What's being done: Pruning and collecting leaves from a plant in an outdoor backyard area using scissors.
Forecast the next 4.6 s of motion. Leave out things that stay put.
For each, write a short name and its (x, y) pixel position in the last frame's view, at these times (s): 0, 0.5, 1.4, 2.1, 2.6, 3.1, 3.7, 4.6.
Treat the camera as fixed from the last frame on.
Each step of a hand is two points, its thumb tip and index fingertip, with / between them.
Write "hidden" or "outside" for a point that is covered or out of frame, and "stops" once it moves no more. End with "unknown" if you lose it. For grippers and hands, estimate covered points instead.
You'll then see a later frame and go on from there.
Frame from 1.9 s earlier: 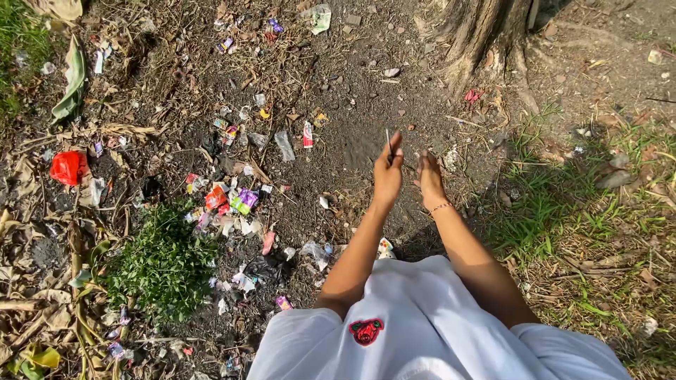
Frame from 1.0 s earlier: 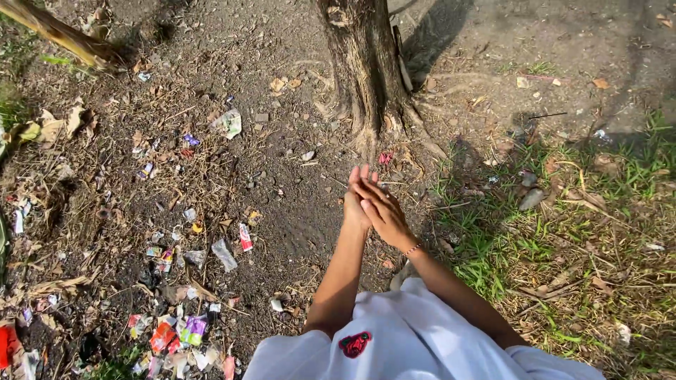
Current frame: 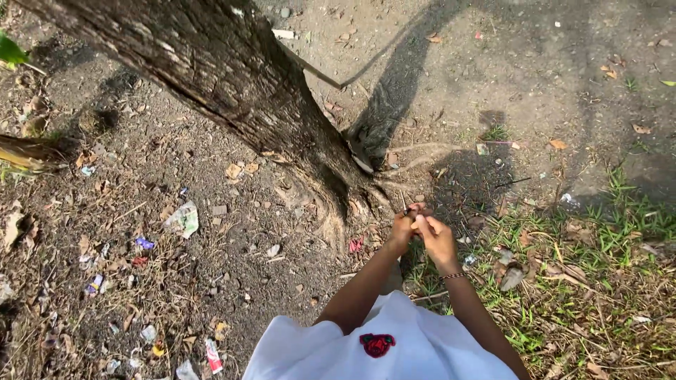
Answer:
black and red scissors: (408, 211) (406, 145) (555, 86) outside outside outside outside outside
left hand: (416, 206)/(426, 203) (411, 131)/(423, 136) (502, 84)/(507, 95) (665, 64)/(670, 71) outside outside outside outside
right hand: (419, 218)/(414, 223) (402, 160)/(405, 148) (544, 86)/(546, 90) outside/(675, 59) outside outside outside outside

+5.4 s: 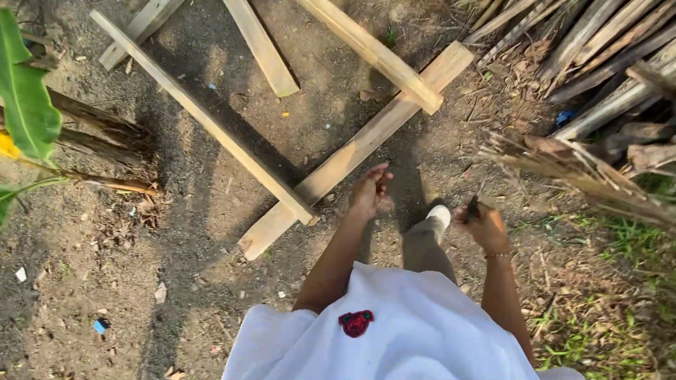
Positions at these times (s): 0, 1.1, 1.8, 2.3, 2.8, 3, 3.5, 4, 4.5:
black and red scissors: (473, 205) outside outside outside outside outside outside outside outside
left hand: (380, 169)/(388, 164) outside outside outside outside outside outside outside outside
right hand: (476, 198)/(462, 199) outside outside outside outside outside outside outside outside

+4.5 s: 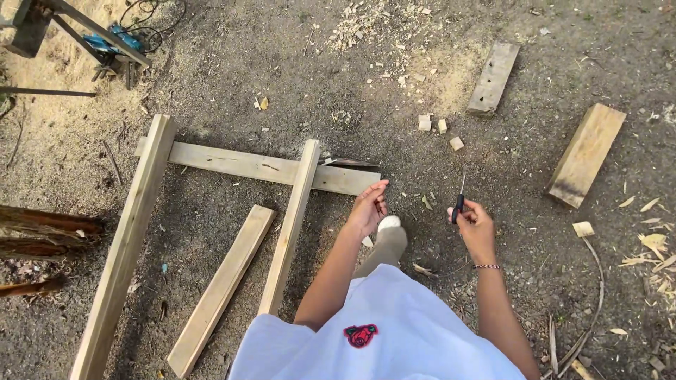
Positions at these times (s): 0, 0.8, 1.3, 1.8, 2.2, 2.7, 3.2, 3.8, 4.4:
black and red scissors: (459, 201) (480, 40) outside outside outside outside outside outside outside
left hand: (382, 186)/(386, 181) (413, 28)/(410, 24) outside outside outside outside outside outside outside
right hand: (450, 211)/(457, 202) (476, 49)/(479, 42) outside outside outside outside outside outside outside

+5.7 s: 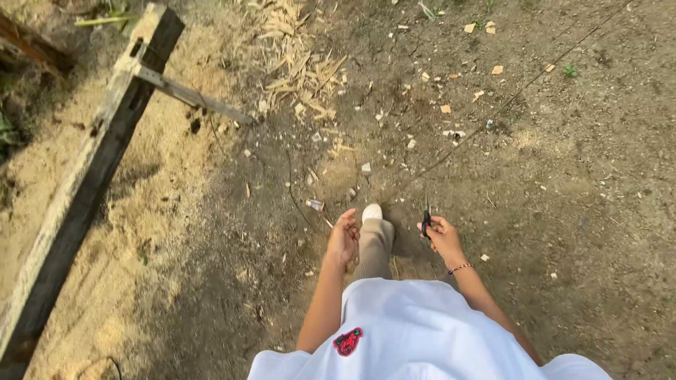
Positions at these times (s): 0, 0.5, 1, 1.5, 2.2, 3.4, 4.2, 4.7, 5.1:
black and red scissors: (427, 217) (418, 86) (493, 112) (600, 98) outside outside outside outside outside
left hand: (350, 218)/(353, 208) (356, 88)/(359, 82) (427, 79)/(429, 78) (533, 50)/(536, 50) (642, 48)/(643, 52) outside outside outside outside
right hand: (420, 224)/(423, 221) (409, 95)/(414, 93) (482, 112)/(487, 115) (591, 96)/(591, 102) outside outside outside outside outside

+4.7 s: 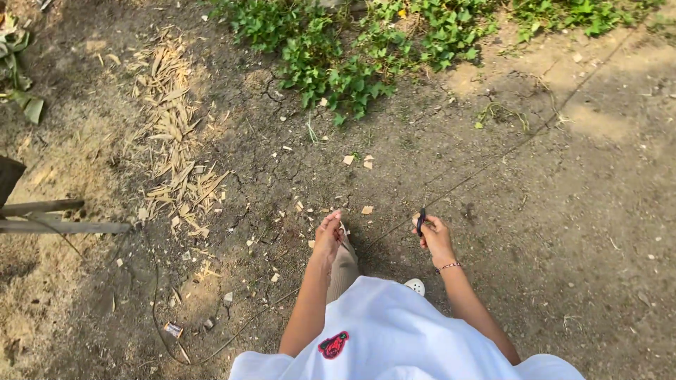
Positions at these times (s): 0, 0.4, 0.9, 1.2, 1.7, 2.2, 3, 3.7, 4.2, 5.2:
black and red scissors: (423, 215) (344, 153) (266, 89) (223, 38) outside outside outside outside outside outside
left hand: (339, 215)/(339, 211) (277, 151)/(278, 147) (197, 112)/(203, 109) (155, 69)/(157, 71) (104, 22)/(106, 27) outside outside outside outside outside
right hand: (414, 221)/(418, 219) (335, 158)/(342, 158) (260, 94)/(268, 95) (217, 43)/(225, 44) outside outside outside outside outside outside

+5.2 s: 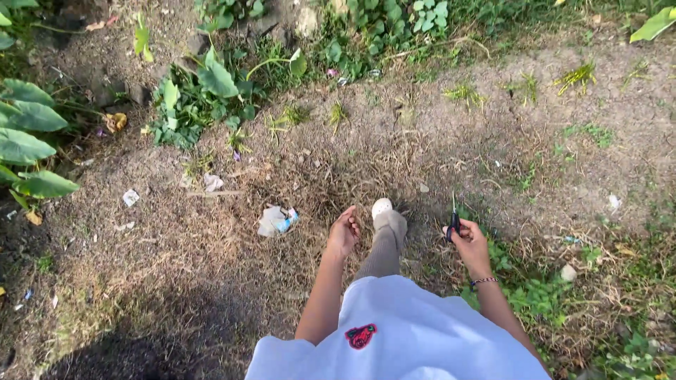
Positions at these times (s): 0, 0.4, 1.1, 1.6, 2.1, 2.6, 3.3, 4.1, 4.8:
black and red scissors: (454, 220) (442, 91) outside outside outside outside outside outside outside
left hand: (349, 211)/(354, 203) (350, 82)/(355, 75) outside outside outside outside outside outside outside
right hand: (447, 229)/(455, 219) (434, 100)/(442, 95) outside outside outside outside outside outside outside

